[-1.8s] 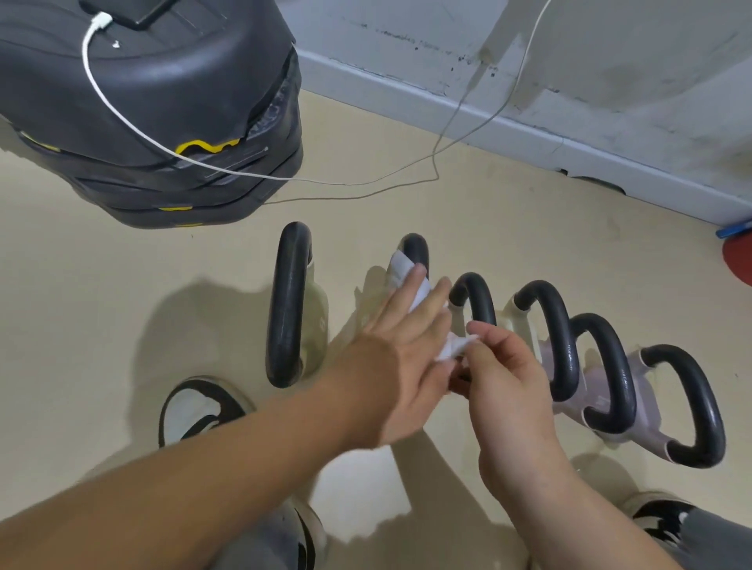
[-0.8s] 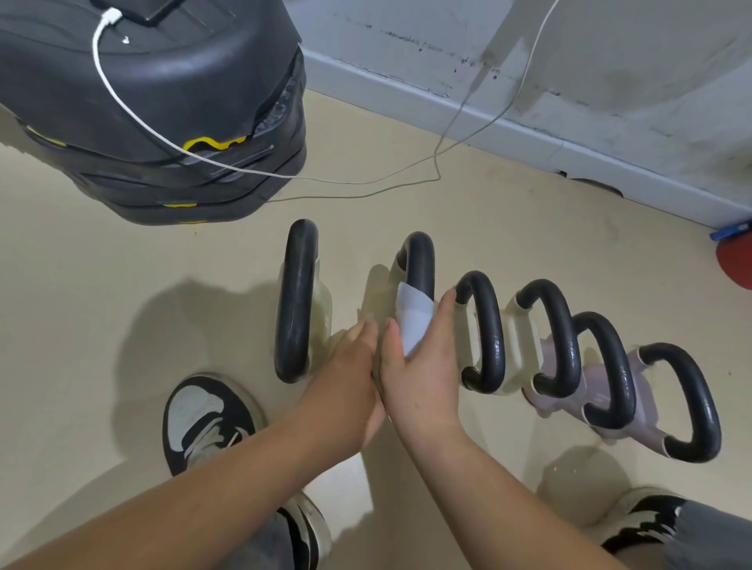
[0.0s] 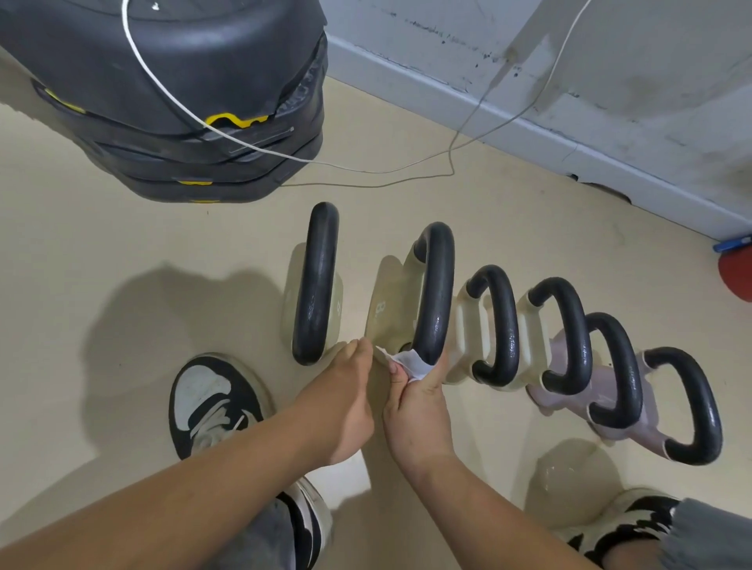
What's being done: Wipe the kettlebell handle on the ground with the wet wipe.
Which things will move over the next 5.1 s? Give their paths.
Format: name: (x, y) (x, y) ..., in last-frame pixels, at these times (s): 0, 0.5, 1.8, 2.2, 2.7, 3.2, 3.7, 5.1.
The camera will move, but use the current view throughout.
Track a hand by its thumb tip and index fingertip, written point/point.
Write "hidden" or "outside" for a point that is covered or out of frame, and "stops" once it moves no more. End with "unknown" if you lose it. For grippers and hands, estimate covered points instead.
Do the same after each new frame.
white wet wipe: (408, 363) (442, 377) (310, 381) (280, 344) (286, 313) (280, 375) (315, 268) (307, 274)
left hand: (358, 393)/(373, 371) (376, 391)/(374, 381) (273, 347)/(265, 364) (250, 296)/(256, 310) (292, 265)/(290, 281) (271, 289)/(273, 302) (271, 222)/(260, 204) (264, 305)/(294, 287)
right hand: (395, 357)/(424, 338) (440, 381)/(415, 399) (307, 336)/(367, 385) (294, 300)/(333, 365) (299, 306)/(317, 286) (306, 328)/(315, 344) (348, 226)/(351, 207) (288, 270)/(307, 282)

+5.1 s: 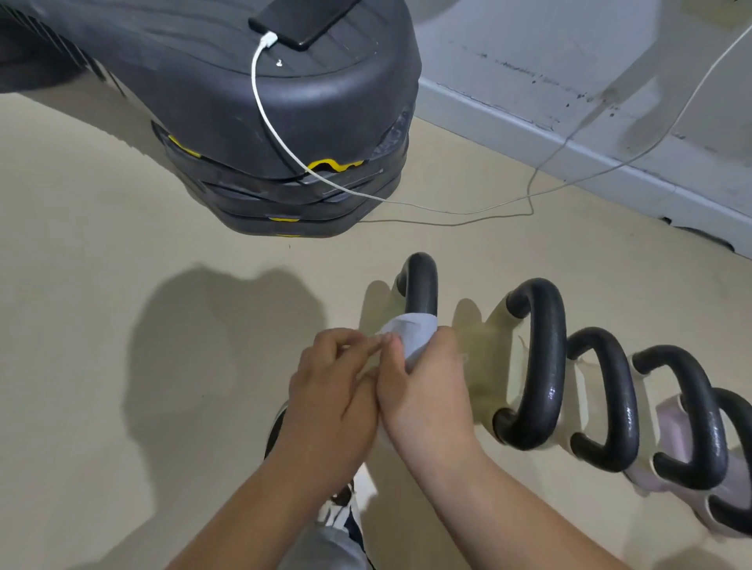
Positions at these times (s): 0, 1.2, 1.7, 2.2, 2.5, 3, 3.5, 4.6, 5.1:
white wet wipe: (410, 334) (395, 304) (371, 292) (390, 316) (391, 312) (395, 315) (412, 294) (402, 393) (405, 357)
left hand: (368, 366)/(393, 345) (395, 375)/(358, 329) (391, 366)/(349, 324) (410, 359)/(381, 318) (393, 369)/(361, 314) (386, 372)/(374, 330) (387, 369)/(365, 312) (362, 389)/(353, 341) (361, 404)/(363, 353)
right hand: (392, 330)/(407, 340) (380, 312)/(403, 277) (373, 290)/(361, 274) (370, 319)/(402, 256) (364, 293)/(371, 293) (377, 307)/(413, 260) (392, 278)/(400, 292) (381, 387)/(414, 326) (390, 348)/(395, 330)

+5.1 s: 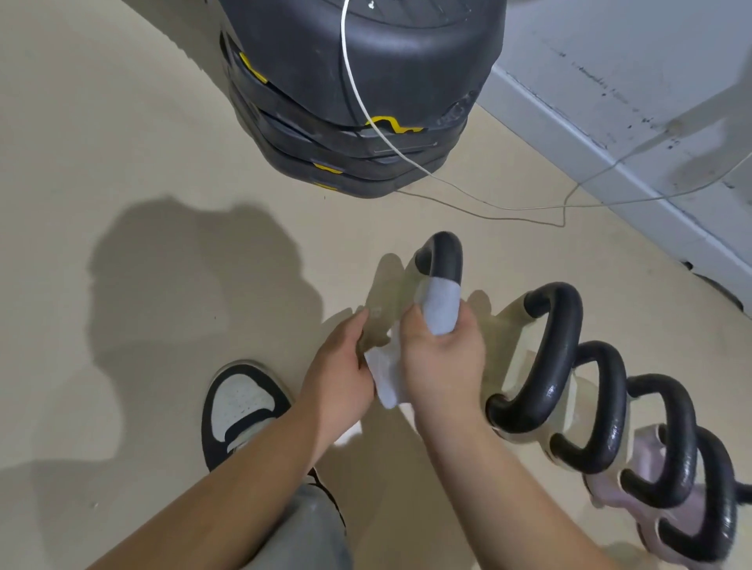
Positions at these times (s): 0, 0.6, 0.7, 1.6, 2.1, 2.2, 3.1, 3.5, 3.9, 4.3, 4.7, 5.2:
white wet wipe: (425, 323) (398, 380) (407, 381) (411, 380) (446, 328) (437, 343) (468, 306) (474, 297) (429, 316) (378, 371) (436, 257) (409, 379)
left hand: (369, 358)/(380, 314) (366, 363)/(363, 306) (367, 359)/(363, 305) (366, 341)/(384, 310) (462, 287)/(453, 281) (455, 308)/(441, 309) (447, 236)/(455, 253) (445, 235)/(457, 247) (452, 298)/(439, 251) (387, 425)/(403, 363) (429, 297)/(451, 260) (383, 431)/(387, 427)
right hand: (414, 311)/(422, 296) (382, 373)/(407, 349) (382, 368)/(417, 344) (393, 385)/(452, 319) (441, 233)/(405, 285) (438, 227)/(414, 296) (479, 247)/(470, 269) (490, 234)/(471, 263) (495, 265)/(468, 278) (475, 326)/(426, 337) (484, 319)/(437, 332) (474, 348)/(422, 359)

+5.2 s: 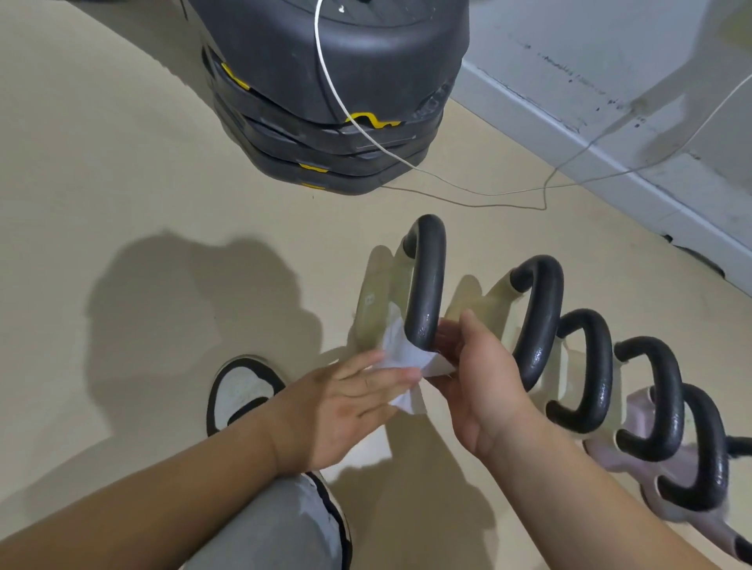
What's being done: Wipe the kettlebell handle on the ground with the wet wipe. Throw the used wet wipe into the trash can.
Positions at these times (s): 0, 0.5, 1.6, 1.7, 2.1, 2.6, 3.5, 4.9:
white wet wipe: (405, 356) (357, 270) (507, 234) (484, 221) (431, 202) (443, 279) (483, 320) outside
left hand: (384, 405)/(388, 405) (357, 296)/(372, 274) (434, 202)/(421, 177) (409, 212)/(393, 187) (391, 228)/(383, 213) (373, 259)/(377, 245) (374, 319)/(390, 301) outside
right hand: (463, 319)/(416, 334) (462, 331)/(426, 344) (521, 255)/(499, 245) (491, 243)/(468, 229) (426, 208)/(412, 221) (408, 342)/(422, 279) (476, 353)/(449, 336) outside

